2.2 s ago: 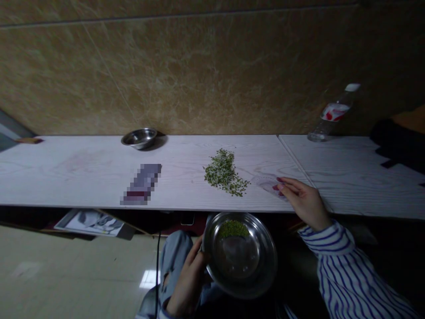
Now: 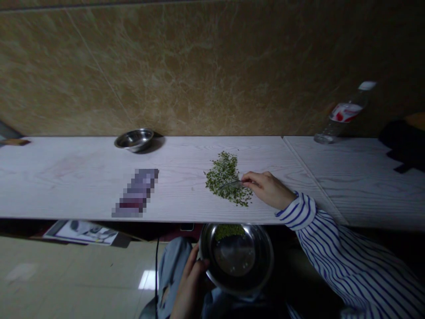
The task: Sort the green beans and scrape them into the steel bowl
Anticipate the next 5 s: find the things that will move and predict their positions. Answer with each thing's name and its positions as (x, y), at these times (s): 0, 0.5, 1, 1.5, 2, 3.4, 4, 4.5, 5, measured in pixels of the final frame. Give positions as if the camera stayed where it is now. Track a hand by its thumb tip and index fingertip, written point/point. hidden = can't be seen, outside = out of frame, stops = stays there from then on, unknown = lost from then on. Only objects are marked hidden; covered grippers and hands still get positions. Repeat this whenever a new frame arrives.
clear plastic protractor scraper: (232, 186) (232, 196) (241, 198) (244, 205) (244, 208) (238, 199) (232, 203) (236, 197) (232, 196)
right hand: (245, 182)/(239, 184) (247, 191)/(240, 192) (255, 197)/(248, 195) (259, 203)/(252, 201) (258, 208)/(251, 205) (252, 200)/(246, 195) (247, 203)/(241, 200) (249, 199)/(243, 196) (246, 199)/(239, 196)

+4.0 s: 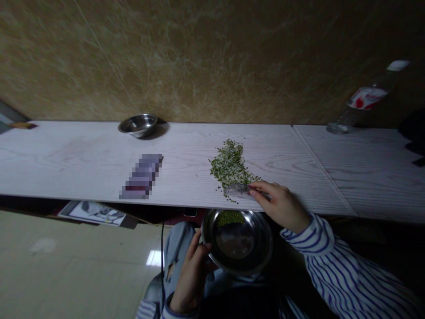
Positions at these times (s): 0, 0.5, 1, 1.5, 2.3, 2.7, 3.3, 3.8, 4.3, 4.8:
clear plastic protractor scraper: (237, 190) (241, 185) (237, 183) (237, 182) (232, 182) (235, 181) (244, 185) (244, 189) (240, 187) (236, 184)
right hand: (253, 191)/(246, 187) (255, 187)/(248, 183) (251, 187)/(245, 183) (250, 184)/(244, 179) (246, 185)/(240, 181) (248, 183)/(242, 178) (257, 187)/(251, 182) (257, 192)/(252, 187) (254, 190)/(248, 185) (249, 187)/(243, 183)

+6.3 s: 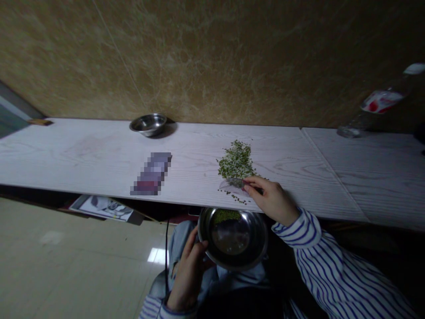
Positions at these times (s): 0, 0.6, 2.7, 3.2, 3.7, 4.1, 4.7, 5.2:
large steel bowl: (233, 237) (228, 237) hidden (238, 250) (247, 247) (251, 244) stops
clear plastic protractor scraper: (233, 185) (227, 187) (227, 202) (268, 197) (293, 189) (293, 187) (286, 177) (276, 182)
right hand: (247, 187)/(241, 182) (239, 186)/(232, 182) (239, 202)/(233, 196) (281, 201)/(278, 194) (304, 193)/(301, 188) (303, 189)/(300, 185) (295, 179)/(294, 176) (285, 184)/(284, 181)

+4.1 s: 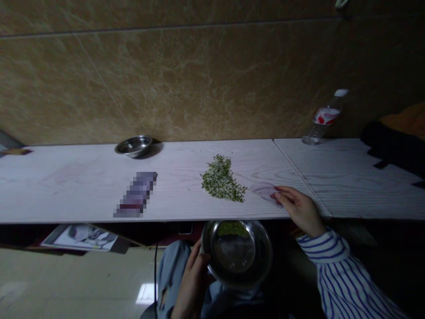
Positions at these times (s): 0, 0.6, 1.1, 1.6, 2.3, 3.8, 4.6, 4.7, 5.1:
clear plastic protractor scraper: (266, 191) (261, 183) (253, 189) (254, 191) (263, 197) (254, 185) (258, 196) (262, 195) (258, 200)
right hand: (273, 193)/(273, 189) (267, 184)/(268, 182) (259, 190)/(259, 187) (261, 191)/(261, 188) (270, 199)/(271, 195) (262, 184)/(261, 181) (268, 195)/(267, 192) (269, 195)/(269, 192) (268, 201)/(267, 198)

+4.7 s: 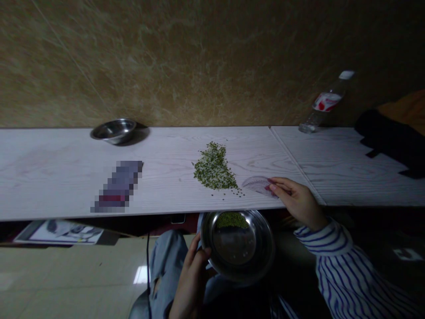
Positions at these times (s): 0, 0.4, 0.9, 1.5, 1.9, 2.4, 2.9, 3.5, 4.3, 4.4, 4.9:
large steel bowl: (238, 245) (237, 245) (237, 245) (236, 245) (235, 244) (234, 244) (232, 245) (233, 245) (229, 245) (226, 245) (218, 241)
clear plastic protractor scraper: (258, 185) (254, 190) (256, 189) (254, 185) (252, 187) (243, 189) (241, 189) (243, 187) (234, 188) (235, 187) (222, 191)
left hand: (207, 244)/(202, 228) (207, 245)/(203, 228) (206, 245)/(201, 228) (206, 244)/(202, 227) (205, 245)/(201, 228) (204, 245)/(200, 227) (202, 246)/(201, 229) (202, 245)/(198, 227) (199, 245)/(197, 228) (197, 245)/(195, 228) (190, 243)/(191, 227)
right hand: (266, 185)/(265, 182) (264, 192)/(263, 188) (266, 190)/(264, 186) (264, 186)/(262, 182) (262, 188)/(259, 184) (254, 188)/(251, 184) (251, 189)/(247, 185) (254, 187)/(250, 182) (246, 188)/(241, 183) (246, 187)/(241, 182) (234, 187)/(227, 183)

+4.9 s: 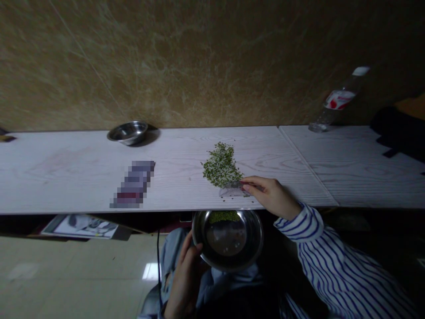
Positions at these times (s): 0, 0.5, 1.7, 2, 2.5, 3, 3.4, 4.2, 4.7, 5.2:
large steel bowl: (228, 239) (235, 241) (230, 242) (224, 241) (239, 252) (237, 246) (234, 246) (236, 243) (239, 244) (241, 243)
clear plastic protractor scraper: (232, 190) (259, 186) (235, 194) (228, 206) (265, 192) (253, 185) (231, 184) (233, 164) (253, 164) (249, 170)
left hand: (201, 239)/(201, 225) (207, 240)/(205, 224) (203, 244)/(200, 226) (196, 245)/(193, 226) (207, 255)/(204, 237) (207, 251)/(204, 235) (204, 249)/(202, 234) (209, 245)/(204, 229) stops
right hand: (243, 186)/(236, 183) (269, 186)/(265, 182) (247, 195)/(242, 189) (243, 205)/(236, 200) (278, 194)/(274, 188) (263, 185)/(259, 182) (243, 182)/(237, 180) (240, 164)/(239, 162) (260, 163)/(260, 161) (258, 168)/(256, 167)

